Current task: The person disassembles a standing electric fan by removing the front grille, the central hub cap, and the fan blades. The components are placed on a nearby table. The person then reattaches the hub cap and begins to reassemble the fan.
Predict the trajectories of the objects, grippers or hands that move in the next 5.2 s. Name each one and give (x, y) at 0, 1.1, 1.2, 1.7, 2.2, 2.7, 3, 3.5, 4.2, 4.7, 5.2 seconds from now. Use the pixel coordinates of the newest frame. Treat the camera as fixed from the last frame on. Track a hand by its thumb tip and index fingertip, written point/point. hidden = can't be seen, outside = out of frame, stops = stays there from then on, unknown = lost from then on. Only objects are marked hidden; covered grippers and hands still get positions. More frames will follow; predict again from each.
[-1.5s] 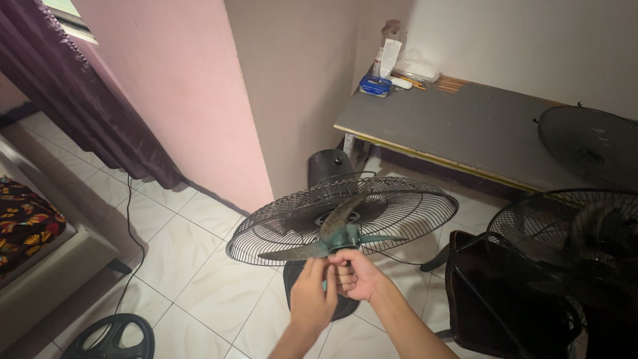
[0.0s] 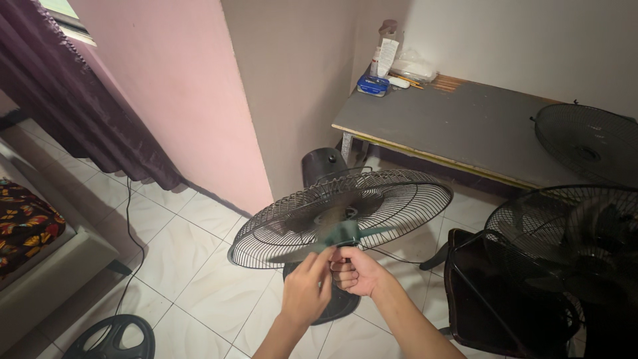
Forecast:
left hand: (327, 270)/(332, 247) (328, 238)/(323, 236) (318, 240)/(315, 239) (327, 253)/(316, 255) (359, 252)/(345, 250) (352, 232)/(349, 231) (327, 240)/(320, 235) (317, 254)/(321, 261) (316, 243)/(315, 246) (328, 241)/(317, 247) (332, 227)/(329, 225)
right hand: (334, 255)/(346, 259) (339, 251)/(336, 257) (336, 251)/(337, 256) (336, 249)/(336, 256) (347, 251)/(337, 252) (344, 250)/(339, 256) (337, 249)/(340, 257) (334, 250)/(334, 256) (334, 248)/(335, 255) (338, 244)/(340, 254) (338, 244)/(339, 251)

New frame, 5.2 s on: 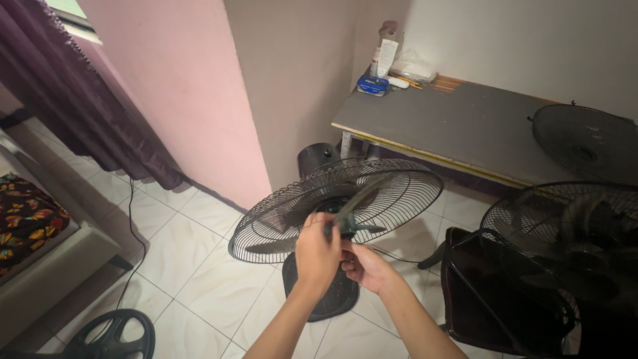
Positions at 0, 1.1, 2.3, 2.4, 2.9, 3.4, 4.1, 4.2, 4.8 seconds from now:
black round hub cap: (347, 237) (342, 238) (344, 240) (344, 239) (347, 241) (353, 250) (362, 267) (362, 267) (378, 282)
left hand: (335, 225)/(332, 222) (317, 239)/(317, 241) (321, 247)/(328, 253) (324, 249)/(327, 260) (321, 244)/(323, 243) (329, 256)/(333, 257) (335, 279)/(334, 280) (339, 281)/(336, 283) (347, 287)/(351, 288)
right hand: (341, 242)/(341, 248) (338, 241)/(339, 251) (338, 243)/(339, 252) (339, 242)/(339, 251) (341, 244)/(342, 255) (351, 267)/(345, 254) (370, 251)/(361, 255) (370, 254)/(363, 255) (390, 265)/(372, 267)

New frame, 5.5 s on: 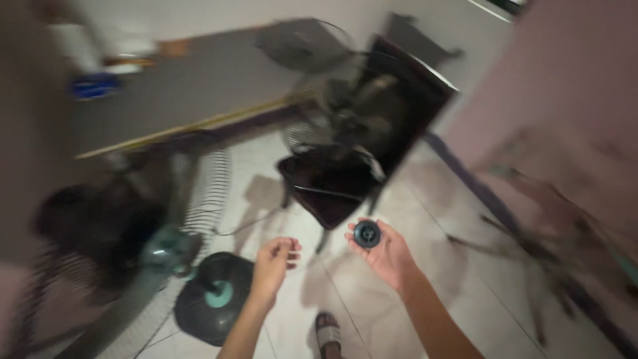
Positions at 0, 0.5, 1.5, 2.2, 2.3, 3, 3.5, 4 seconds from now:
black round hub cap: (367, 234) (492, 248) (555, 140) (497, 82) (487, 73) (414, 17) (362, 12) (322, 34)
left hand: (289, 241)/(298, 244) (394, 218)/(400, 225) (486, 117)/(487, 118) (456, 81)/(449, 78) (448, 78)/(441, 75) (377, 36)/(373, 37) (337, 30)/(331, 33) (320, 46)/(314, 50)
right hand: (380, 221)/(361, 223) (511, 243)/(489, 235) (557, 131)/(550, 132) (502, 80)/(489, 83) (489, 68)/(477, 71) (413, 16)/(405, 20) (356, 11)/(349, 21) (314, 36)/(312, 44)

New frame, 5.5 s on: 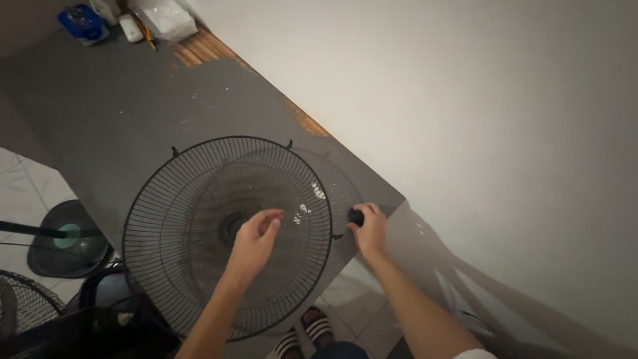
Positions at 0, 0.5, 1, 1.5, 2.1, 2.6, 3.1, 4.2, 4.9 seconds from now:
left hand: (277, 220)/(280, 212) (265, 234)/(269, 225) (69, 354)/(72, 329) outside unknown
right hand: (349, 226)/(356, 209) (354, 201)/(354, 190) (160, 254)/(142, 256) outside unknown

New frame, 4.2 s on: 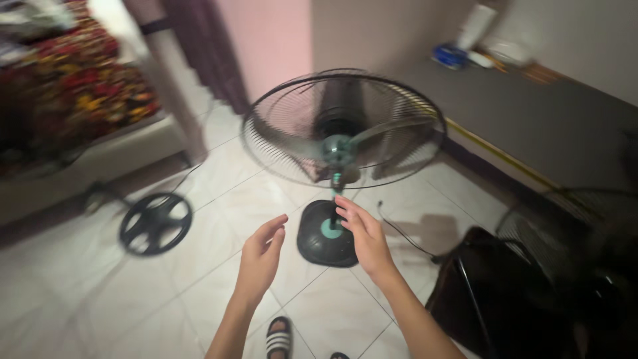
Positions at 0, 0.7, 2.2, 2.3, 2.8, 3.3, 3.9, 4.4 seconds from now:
left hand: (281, 228)/(285, 215) (296, 182)/(303, 172) (278, 182)/(286, 176) (281, 176)/(288, 169) (341, 120)/(334, 70) (335, 126)/(329, 78) (328, 121)/(325, 83) (332, 122)/(336, 78)
right hand: (352, 208)/(338, 197) (351, 189)/(359, 174) (324, 165)/(353, 162) (324, 165)/(354, 162) (321, 167)/(351, 158) (323, 162)/(342, 160) (319, 160)/(340, 158) (325, 157)/(345, 160)

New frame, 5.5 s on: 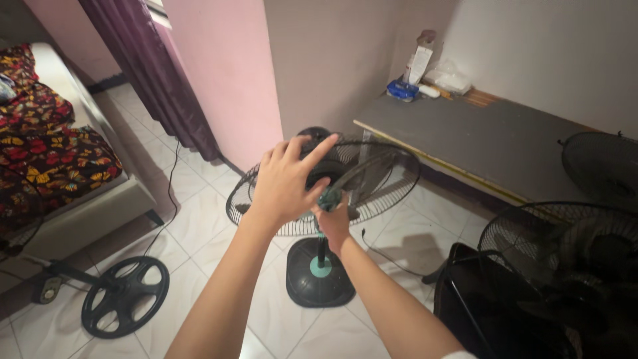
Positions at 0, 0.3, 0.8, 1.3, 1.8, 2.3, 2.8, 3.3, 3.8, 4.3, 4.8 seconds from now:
translucent green fan blades: (330, 197) (330, 200) (329, 198) (327, 201) (331, 199) (328, 201) (330, 204) (334, 226) (336, 231) (340, 239) (360, 254)
left hand: (325, 186)/(334, 139) (325, 180)/(336, 134) (327, 179)/(341, 134) (324, 189)/(336, 144) (324, 187)/(342, 144) (322, 185)/(339, 143) (320, 183)/(340, 142) (320, 178)/(339, 136) (320, 182)/(336, 141) (323, 182)/(338, 140) (339, 253)/(347, 219)
right hand: (310, 206)/(329, 194) (311, 203)/(332, 194) (311, 200)/(324, 199) (309, 204)/(330, 199) (311, 201)/(330, 197) (309, 203)/(326, 199) (311, 207)/(327, 202) (320, 223)/(333, 223) (320, 232)/(338, 227) (324, 240)/(343, 234) (341, 256)/(360, 249)

